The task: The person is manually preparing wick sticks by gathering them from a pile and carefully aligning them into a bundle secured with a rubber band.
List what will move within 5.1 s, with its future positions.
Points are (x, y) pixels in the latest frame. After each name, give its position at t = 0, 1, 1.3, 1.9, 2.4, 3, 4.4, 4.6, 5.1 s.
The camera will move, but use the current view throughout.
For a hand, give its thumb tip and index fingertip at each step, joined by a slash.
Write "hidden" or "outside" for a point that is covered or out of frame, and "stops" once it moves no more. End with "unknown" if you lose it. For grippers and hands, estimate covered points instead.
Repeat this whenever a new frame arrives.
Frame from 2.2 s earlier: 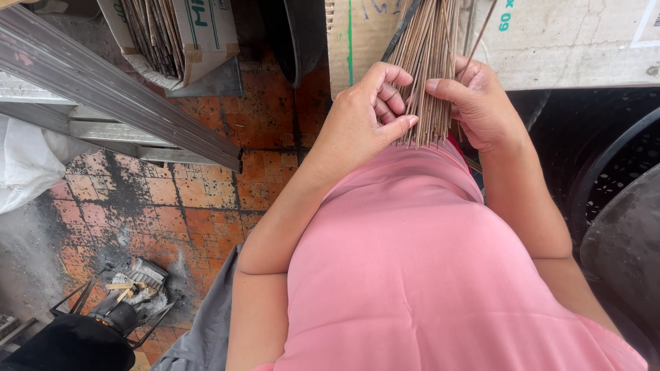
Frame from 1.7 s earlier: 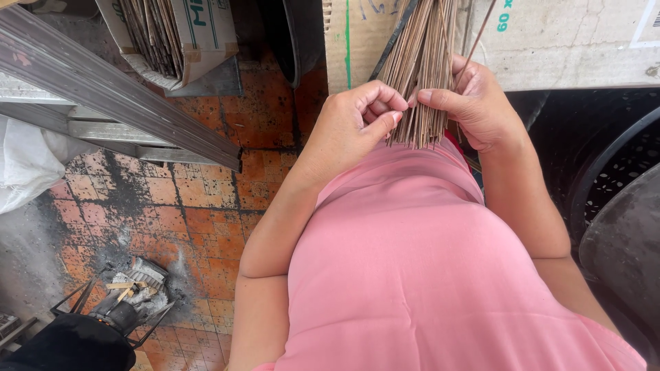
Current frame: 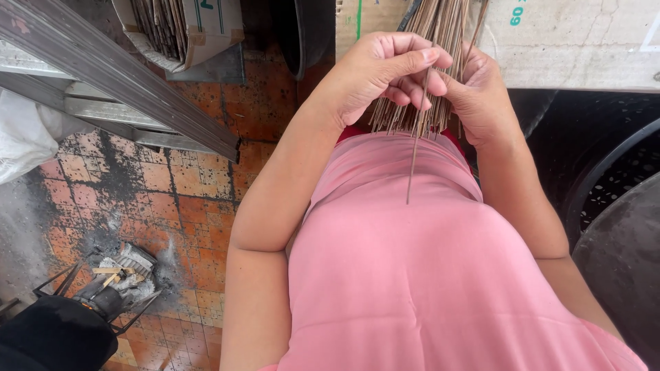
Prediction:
banded bundle of brown sticks: (433, 31) (436, 60) (433, 56) (435, 53) (439, 53) (431, 54) (421, 54) (409, 60) (422, 72)
pair of thin brown sticks: (478, 29) (475, 43) (495, 43) (495, 46) (497, 47) (488, 44) (418, 64) (423, 59) (506, 51)
left hand: (436, 52)/(447, 63) outside/(416, 22) (424, 76)/(428, 39) (424, 98)/(431, 74) (408, 98)/(431, 81) (423, 77)/(419, 89) (412, 104)/(393, 38) (394, 98)/(381, 32) (395, 111)/(397, 34)
right hand: (422, 70)/(431, 59) (431, 86)/(458, 101) (441, 87)/(453, 86) (445, 87)/(452, 74) (443, 90)/(446, 71) (440, 87)/(451, 73) (428, 92)/(434, 88) (430, 96)/(438, 95) (430, 106)/(426, 82)

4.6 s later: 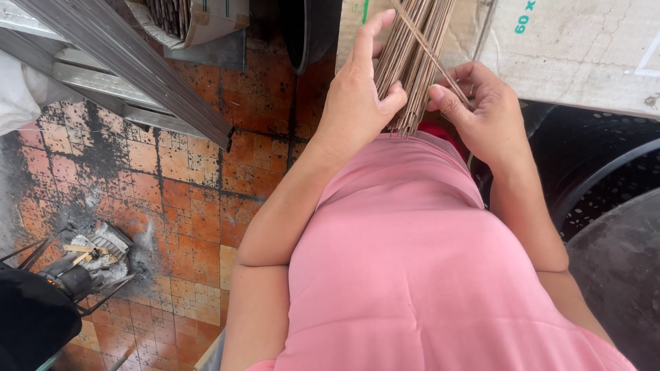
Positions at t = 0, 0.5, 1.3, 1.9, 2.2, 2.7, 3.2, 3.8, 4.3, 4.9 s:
banded bundle of brown sticks: (416, 52) (430, 65) (414, 74) (406, 76) (412, 77) (416, 77) (421, 71) (417, 67) (417, 62) (401, 100)
pair of thin brown sticks: (429, 52) (512, 52) (482, 55) (421, 60) (463, 57) (474, 57) (480, 55) (476, 48) (436, 50) (450, 98)
single thin pale stick: hidden hidden hidden hidden hidden hidden hidden hidden (371, 116) (348, 172)
left hand: (396, 89)/(391, 18) (397, 101)/(407, 18) (390, 93)/(396, 59) (395, 95)/(399, 60) (390, 92)/(396, 55) (392, 89)/(393, 54) (396, 91)/(404, 90) (398, 88)/(398, 91) (380, 103)/(390, 81) (359, 159)/(350, 164)
right hand: (432, 90)/(440, 90) (431, 100)/(429, 77) (423, 108)/(422, 64) (400, 109)/(410, 70) (411, 109)/(415, 70) (418, 109)/(416, 67) (417, 111)/(412, 70) (412, 109)/(416, 63) (408, 96)/(410, 66) (416, 101)/(409, 119)

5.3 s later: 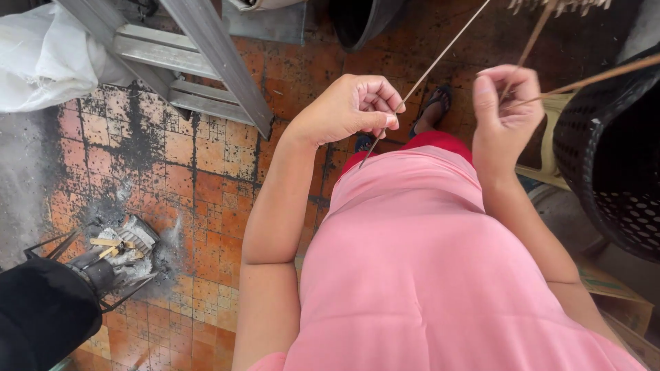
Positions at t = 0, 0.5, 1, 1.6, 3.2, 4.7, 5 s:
pair of thin brown sticks: (552, 64) (297, 156) (253, 170) (267, 158) (371, 89) outside outside
single thin pale stick: (433, 66) (39, 250) (177, 210) (198, 209) (304, 116) hidden hidden
left hand: (393, 122)/(396, 114) (129, 258)/(121, 257) (213, 226)/(207, 226) (190, 203)/(187, 201) (310, 119)/(306, 113) unknown
right hand: (484, 77)/(488, 80) (281, 180)/(271, 182) (252, 226)/(254, 218) (268, 216)/(271, 213) (339, 160)/(335, 159) outside outside

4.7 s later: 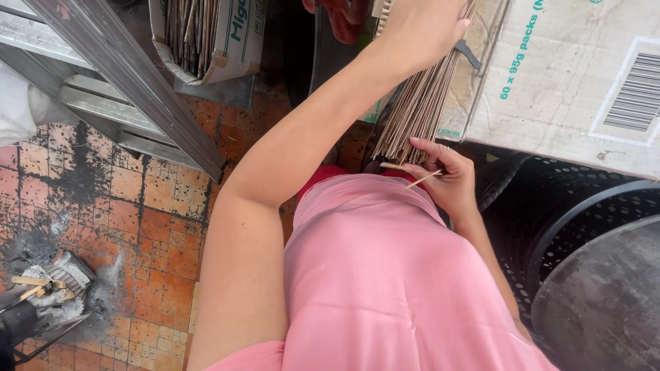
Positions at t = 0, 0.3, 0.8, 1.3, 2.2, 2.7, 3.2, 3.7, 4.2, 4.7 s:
banded bundle of brown sticks: (425, 93) (425, 93) (428, 81) (429, 101) (423, 112) (426, 109) (424, 105) stops
pair of thin brown sticks: (421, 178) (455, 121) (492, 74) (431, 85) (473, 104) (469, 102) (465, 101) (477, 99) (468, 85) (463, 87)
right hand: (409, 167)/(419, 138) (443, 127)/(441, 110) (452, 95)/(465, 92) (414, 132)/(430, 128) (433, 134)/(445, 119) (425, 131)/(440, 115) (432, 122)/(439, 120) (430, 121)/(425, 111) (428, 118)/(424, 108) (424, 120)/(430, 118)

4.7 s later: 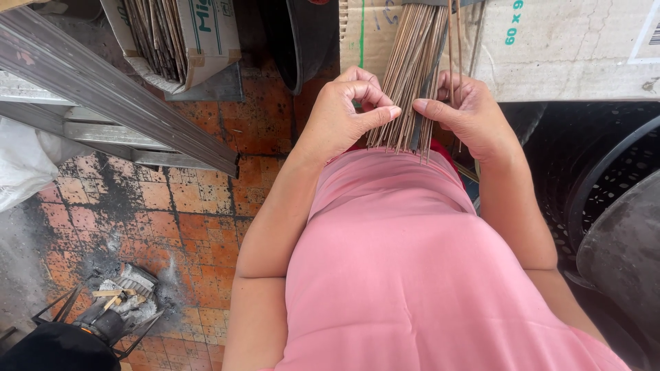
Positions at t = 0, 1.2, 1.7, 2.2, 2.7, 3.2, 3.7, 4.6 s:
pair of thin brown sticks: (455, 52) (361, 248) (167, 338) (156, 329) (160, 322) (162, 322) (164, 321) (179, 310)
single thin pale stick: hidden (294, 269) (152, 370) outside (133, 356) (137, 356) (139, 353) (149, 347)
left hand: (399, 113)/(394, 111) (280, 298)/(282, 292) outside/(166, 369) outside (80, 365)/(80, 362) (88, 368)/(86, 364) (88, 365)/(88, 360) (112, 367)/(107, 358)
right hand: (414, 103)/(421, 98) (314, 255)/(314, 249) (174, 364)/(177, 358) (181, 358)/(174, 352) (178, 354)/(178, 344) (181, 351)/(181, 345) (185, 349)/(183, 346) (197, 343)/(199, 337)

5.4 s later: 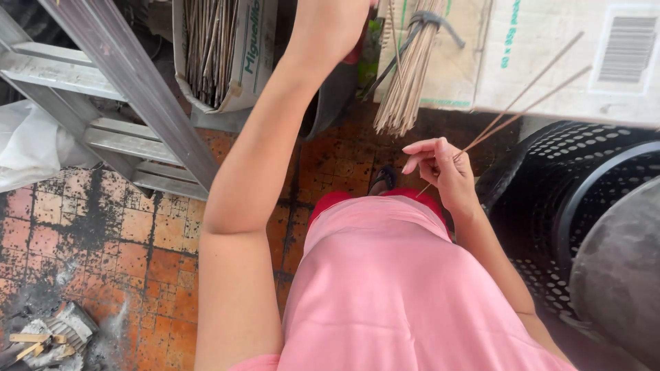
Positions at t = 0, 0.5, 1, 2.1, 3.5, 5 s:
banded bundle of brown sticks: (412, 64) (412, 64) (412, 64) (437, 59) (438, 62) (431, 62)
pair of thin brown sticks: (510, 113) (450, 133) (398, 165) (456, 33) (504, 38) (468, 30)
right hand: (437, 140)/(402, 149) (418, 124)/(402, 113) (404, 116)/(410, 101) (440, 75)/(452, 70) (450, 81)/(458, 71) (434, 71)/(441, 68)

